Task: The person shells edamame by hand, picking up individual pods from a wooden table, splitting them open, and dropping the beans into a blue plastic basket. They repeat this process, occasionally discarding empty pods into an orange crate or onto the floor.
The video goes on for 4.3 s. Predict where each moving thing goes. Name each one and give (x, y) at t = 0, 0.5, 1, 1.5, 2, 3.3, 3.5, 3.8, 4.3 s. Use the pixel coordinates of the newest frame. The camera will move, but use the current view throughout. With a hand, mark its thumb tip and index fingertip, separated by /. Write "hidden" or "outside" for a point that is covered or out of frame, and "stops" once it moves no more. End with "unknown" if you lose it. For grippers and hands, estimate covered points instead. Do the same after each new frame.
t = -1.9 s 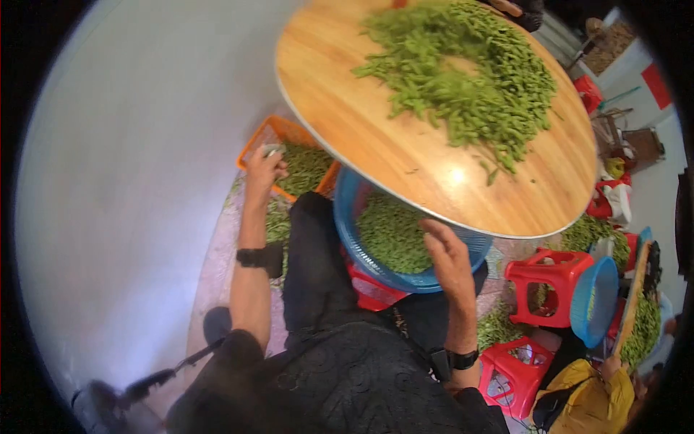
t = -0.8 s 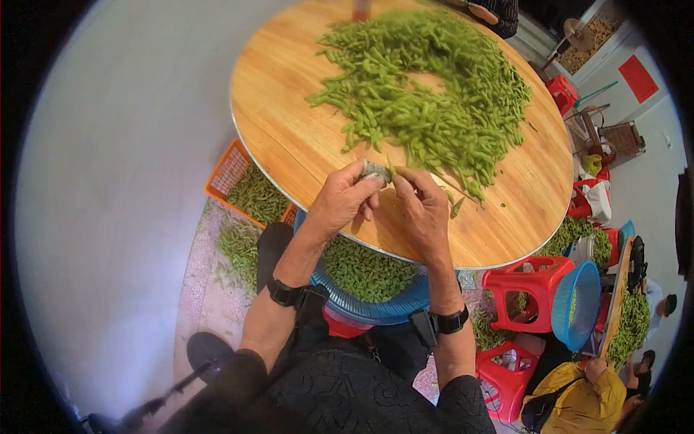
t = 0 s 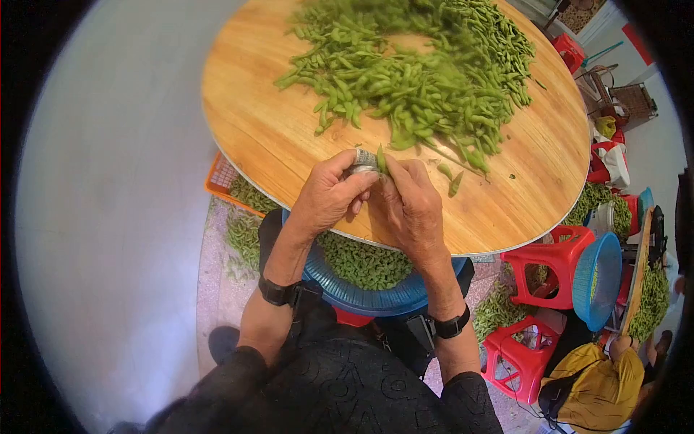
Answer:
green edamame pod: (382, 161) (383, 162) (386, 166) (389, 175) (391, 181) (384, 169) (280, 168) hidden hidden
left hand: (373, 173)/(374, 173) (377, 173)/(377, 175) (376, 178)/(375, 180) (375, 186)/(371, 181) (377, 187)/(377, 191) (372, 181)/(371, 180) (278, 176)/(284, 171) (228, 195)/(231, 189) (225, 187)/(227, 185)
right hand: (386, 180)/(386, 155) (387, 183)/(388, 158) (388, 182)/(383, 169) (391, 187)/(390, 184) (401, 183)/(388, 175) (396, 177)/(383, 177) (391, 237)/(382, 226) (386, 277)/(381, 253) (422, 121)/(423, 114)

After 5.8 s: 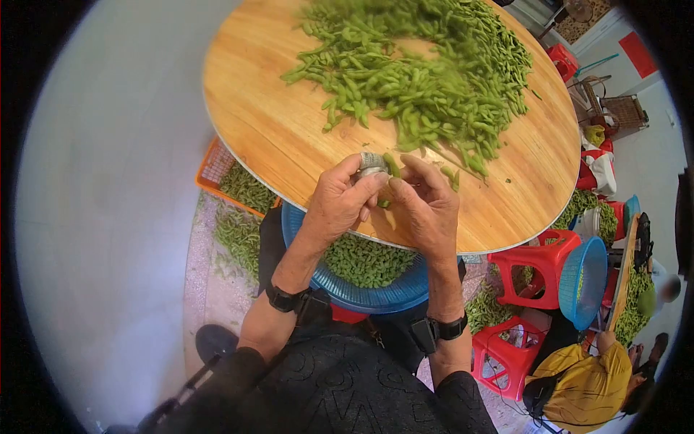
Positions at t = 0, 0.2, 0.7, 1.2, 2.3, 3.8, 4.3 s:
green edamame pod: (391, 165) (391, 169) (391, 172) (392, 172) (390, 176) (394, 182) (393, 177)
right hand: (398, 183)/(400, 161) (394, 187)/(397, 167) (395, 191)/(399, 171) (392, 190)/(400, 169) (395, 194)/(400, 174) (407, 183)/(394, 191) (406, 177)/(396, 178)

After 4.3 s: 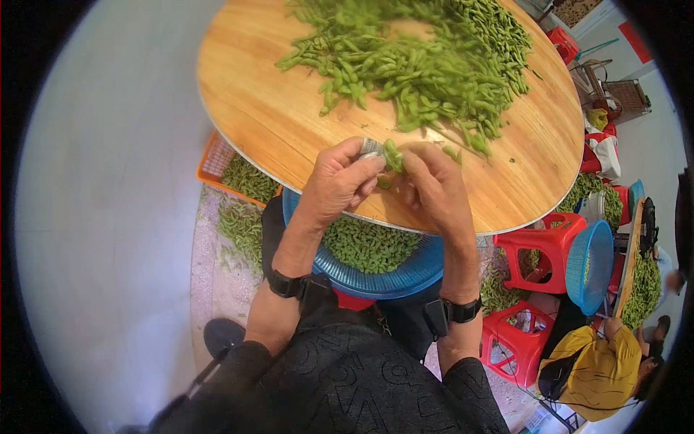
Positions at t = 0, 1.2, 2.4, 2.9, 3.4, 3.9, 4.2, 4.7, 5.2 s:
green edamame pod: (393, 156) (394, 155) (389, 146) (385, 145) (385, 147) (312, 151) (257, 167) (330, 198) (253, 183)
short green edamame pod: (384, 183) (384, 183) (384, 183) (384, 183) (384, 183) (384, 183) (384, 183) (350, 181) (262, 191)
left hand: (381, 159)/(381, 166) (388, 166)/(385, 170) (382, 159)/(382, 163) (377, 155)/(378, 158) (375, 154)/(379, 154) (300, 153)/(305, 157) (246, 172)/(252, 166) (316, 199)/(323, 197) (247, 193)/(255, 183)
right hand: (406, 157)/(397, 158) (404, 144)/(389, 148) (397, 153)/(392, 167) (395, 148)/(389, 163) (394, 146)/(384, 154) (399, 256)/(391, 242) (394, 201)/(400, 182) (357, 193)/(355, 187) (265, 198)/(267, 184)

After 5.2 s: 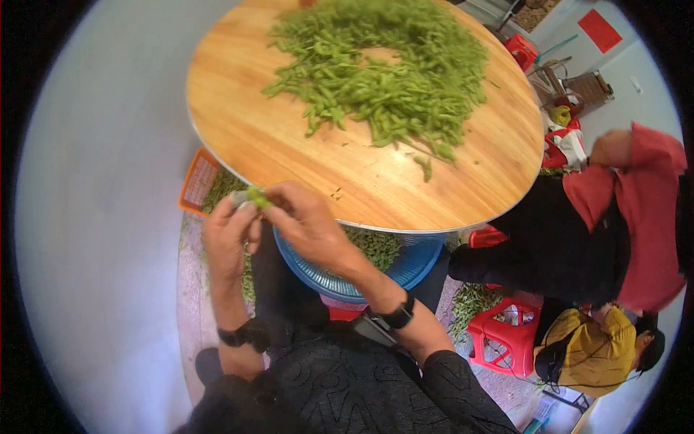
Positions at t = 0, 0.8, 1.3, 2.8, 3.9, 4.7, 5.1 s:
green edamame pod: hidden hidden (447, 151) (402, 175) (396, 183) hidden hidden
left hand: (250, 205)/(256, 196) (216, 212)/(220, 204) (318, 190)/(325, 186) (398, 185)/(400, 186) (389, 192)/(389, 196) (370, 183)/(370, 183) (352, 178)/(352, 181)
right hand: (268, 207)/(268, 196) (458, 152)/(459, 143) (448, 159)/(448, 154) (415, 201)/(420, 181) (407, 198)/(406, 182) (396, 201)/(396, 194) (364, 201)/(372, 199)

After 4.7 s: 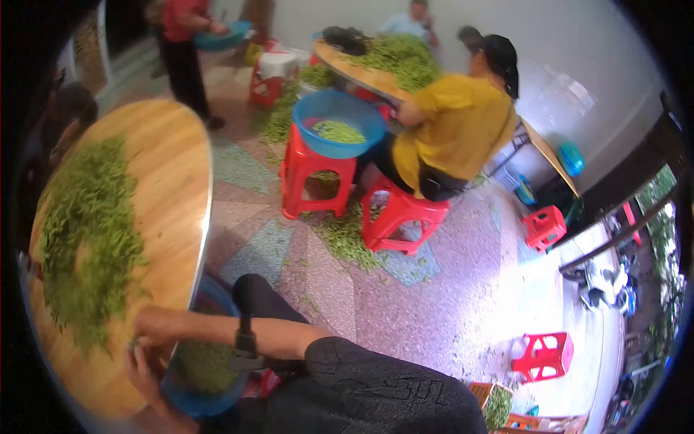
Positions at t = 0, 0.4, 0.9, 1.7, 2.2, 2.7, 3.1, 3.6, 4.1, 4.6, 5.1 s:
left hand: (137, 347)/(140, 344) (136, 353)/(140, 352) (132, 351)/(134, 344) (129, 358)/(133, 358) (132, 358)/(136, 361) (133, 360)/(134, 360) (130, 364)/(131, 364) (131, 364)/(133, 364) (134, 359)/(137, 361) (128, 366)/(132, 366) outside
right hand: (144, 342)/(144, 336) (147, 357)/(149, 349) (142, 353)/(145, 346) (135, 355)/(128, 348) (129, 346)/(134, 350) (132, 342)/(136, 342) (130, 347)/(132, 343) (127, 354)/(134, 359) (127, 345)/(132, 349) (138, 347)/(140, 347) (177, 365)/(179, 361)

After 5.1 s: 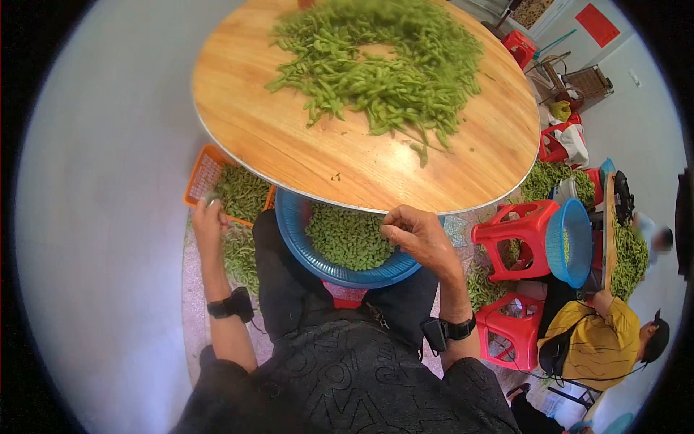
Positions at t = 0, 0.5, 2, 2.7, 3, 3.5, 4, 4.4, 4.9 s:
green edamame pod: hidden hidden (383, 162) (378, 170) (377, 171) (379, 178) (373, 171) stops
left hand: (216, 200)/(218, 201) (218, 193)/(221, 196) (371, 167)/(377, 168) (367, 174)/(373, 174) (366, 174)/(373, 176) (366, 178)/(373, 178) (366, 175)/(367, 182) (367, 176)/(369, 181) (363, 179)/(360, 183)
right hand: (386, 231)/(388, 229) (430, 189)/(427, 186) (391, 177)/(387, 167) (388, 185)/(381, 175) (387, 186)/(383, 174) (392, 188)/(381, 174) (375, 191)/(378, 169) (374, 189)/(373, 170) (378, 181)/(370, 172)

